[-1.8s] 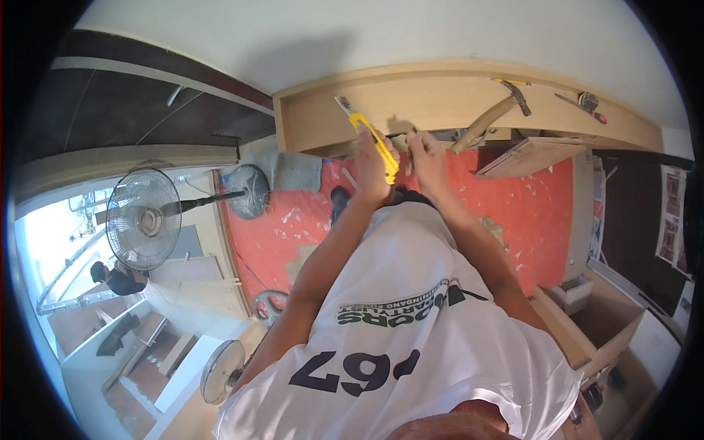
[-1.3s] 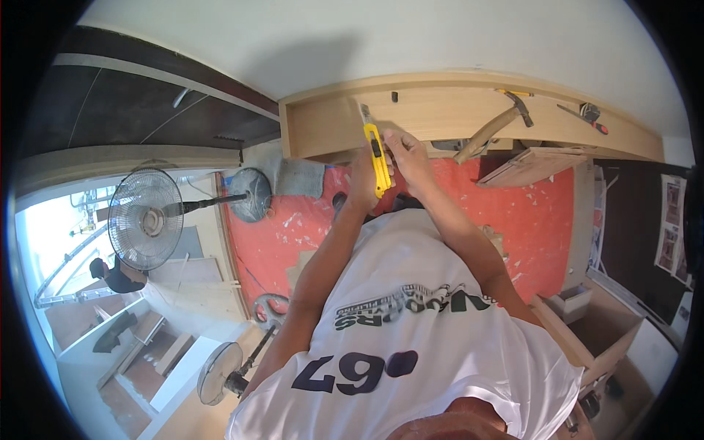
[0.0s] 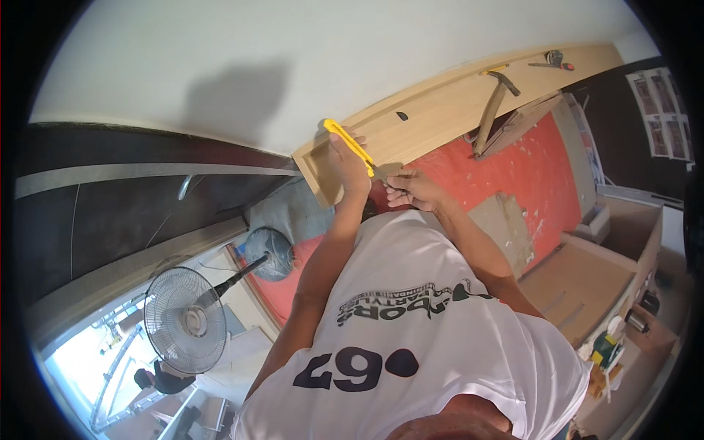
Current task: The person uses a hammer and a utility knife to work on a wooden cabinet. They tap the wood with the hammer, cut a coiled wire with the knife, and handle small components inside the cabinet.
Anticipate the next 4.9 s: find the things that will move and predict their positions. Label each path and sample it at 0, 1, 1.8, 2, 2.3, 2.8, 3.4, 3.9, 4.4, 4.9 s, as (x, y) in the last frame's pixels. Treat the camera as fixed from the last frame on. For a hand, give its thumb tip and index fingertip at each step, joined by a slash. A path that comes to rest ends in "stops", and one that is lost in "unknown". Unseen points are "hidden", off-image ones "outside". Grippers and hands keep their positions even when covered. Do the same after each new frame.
yellow utility knife: (349, 143) (346, 160) (347, 163) (357, 151) stops
metal cutter blade: (378, 173) (399, 121) (423, 130) (424, 133) (438, 137) (433, 148) (397, 165) (367, 194) (343, 188) (340, 184)
claw hammer with wooden handle: (493, 104) (493, 104) (493, 104) (493, 104) (493, 104) (493, 104) (512, 139) (405, 306) (331, 292) (334, 265)
left hand: (333, 134)/(351, 129) (377, 138)/(372, 133) (386, 130)/(380, 124) (415, 142)/(410, 140) (432, 159)/(427, 144) (426, 158)/(425, 150) (387, 173)/(387, 169) (355, 189)/(355, 185) (336, 182)/(338, 180) (332, 185)/(336, 186)
right hand: (391, 176)/(385, 177) (398, 124)/(397, 133) (419, 134)/(417, 143) (425, 140)/(422, 148) (434, 144)/(430, 148) (451, 148)/(449, 150) (493, 143)/(499, 141) (397, 299)/(396, 300) (323, 287)/(320, 288) (325, 260)/(321, 260)

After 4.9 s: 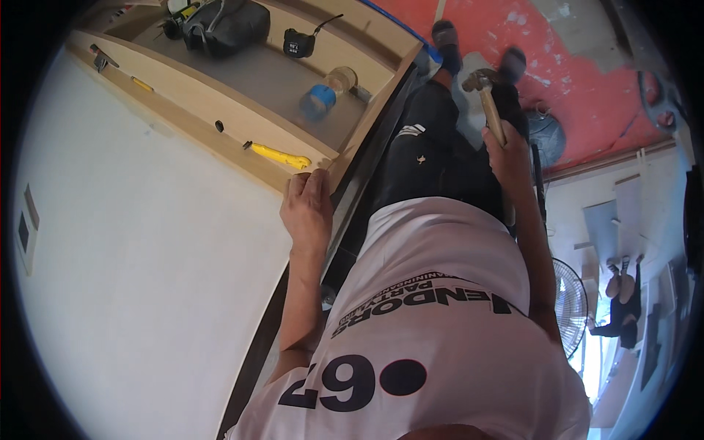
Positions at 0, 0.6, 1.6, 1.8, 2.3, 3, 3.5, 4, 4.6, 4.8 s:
metal cutter blade: (320, 166) hidden (313, 161) (310, 151) (287, 165) (318, 200) (314, 220) (352, 252) (349, 151) (357, 150)
claw hammer with wooden handle: (493, 115) (485, 110) (550, 64) (562, 73) (546, 30) (206, 93) (205, 102) (199, 113) (197, 115) (203, 116)
left hand: (323, 178)/(323, 173) (325, 187)/(324, 179) (313, 176)/(307, 169) (313, 170)/(309, 167) (301, 177)/(305, 173) (328, 205)/(330, 204) (321, 221)/(326, 221) (330, 244)/(333, 254) (363, 135)/(365, 139) (366, 134)/(369, 140)
right hand: (485, 129)/(490, 130) (478, 119)/(484, 121) (542, 69)/(546, 71) (553, 75)/(553, 74) (538, 51)/(538, 38) (203, 86)/(191, 103) (204, 96)/(193, 112) (192, 108)/(182, 118) (184, 117)/(177, 128) (174, 105)/(168, 110)

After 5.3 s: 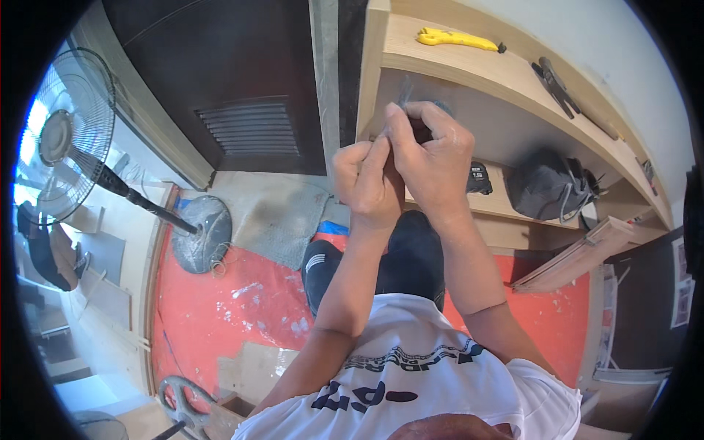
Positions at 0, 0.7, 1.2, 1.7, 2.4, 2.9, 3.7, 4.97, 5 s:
metal cutter blade: (403, 97) (406, 71) (401, 69) (400, 70) (402, 77) (395, 85) (399, 81) (400, 77) (405, 75)
left hand: (394, 145)/(383, 133) (400, 123)/(386, 108) (401, 133)/(388, 119) (370, 127)/(412, 141) (384, 108)/(397, 114) (362, 117)/(385, 115) (391, 141)/(376, 128) (391, 110)/(384, 103) (394, 111)/(388, 103)
right hand: (394, 112)/(400, 119) (398, 79)/(405, 89) (392, 78)/(401, 89) (394, 77)/(410, 98) (397, 78)/(410, 86) (393, 91)/(399, 94) (397, 94)/(404, 94) (597, 112)/(595, 97) (599, 115)/(596, 99)

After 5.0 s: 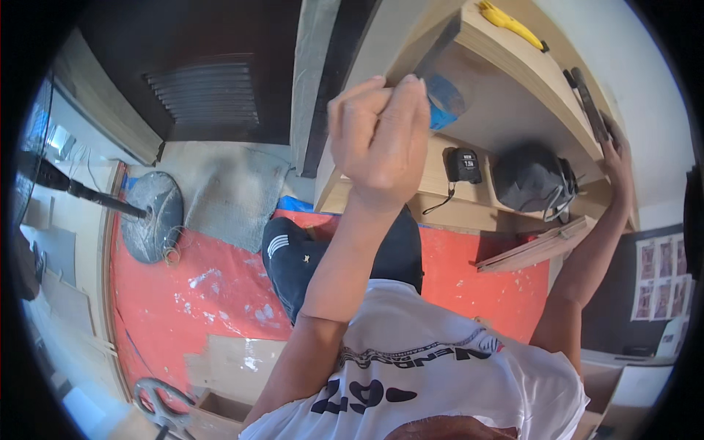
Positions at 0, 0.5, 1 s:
claw hammer with wooden handle: (595, 118) (599, 118) (563, 200)
right hand: (599, 125)/(597, 109) (609, 127)/(612, 118) (553, 184)/(550, 187)

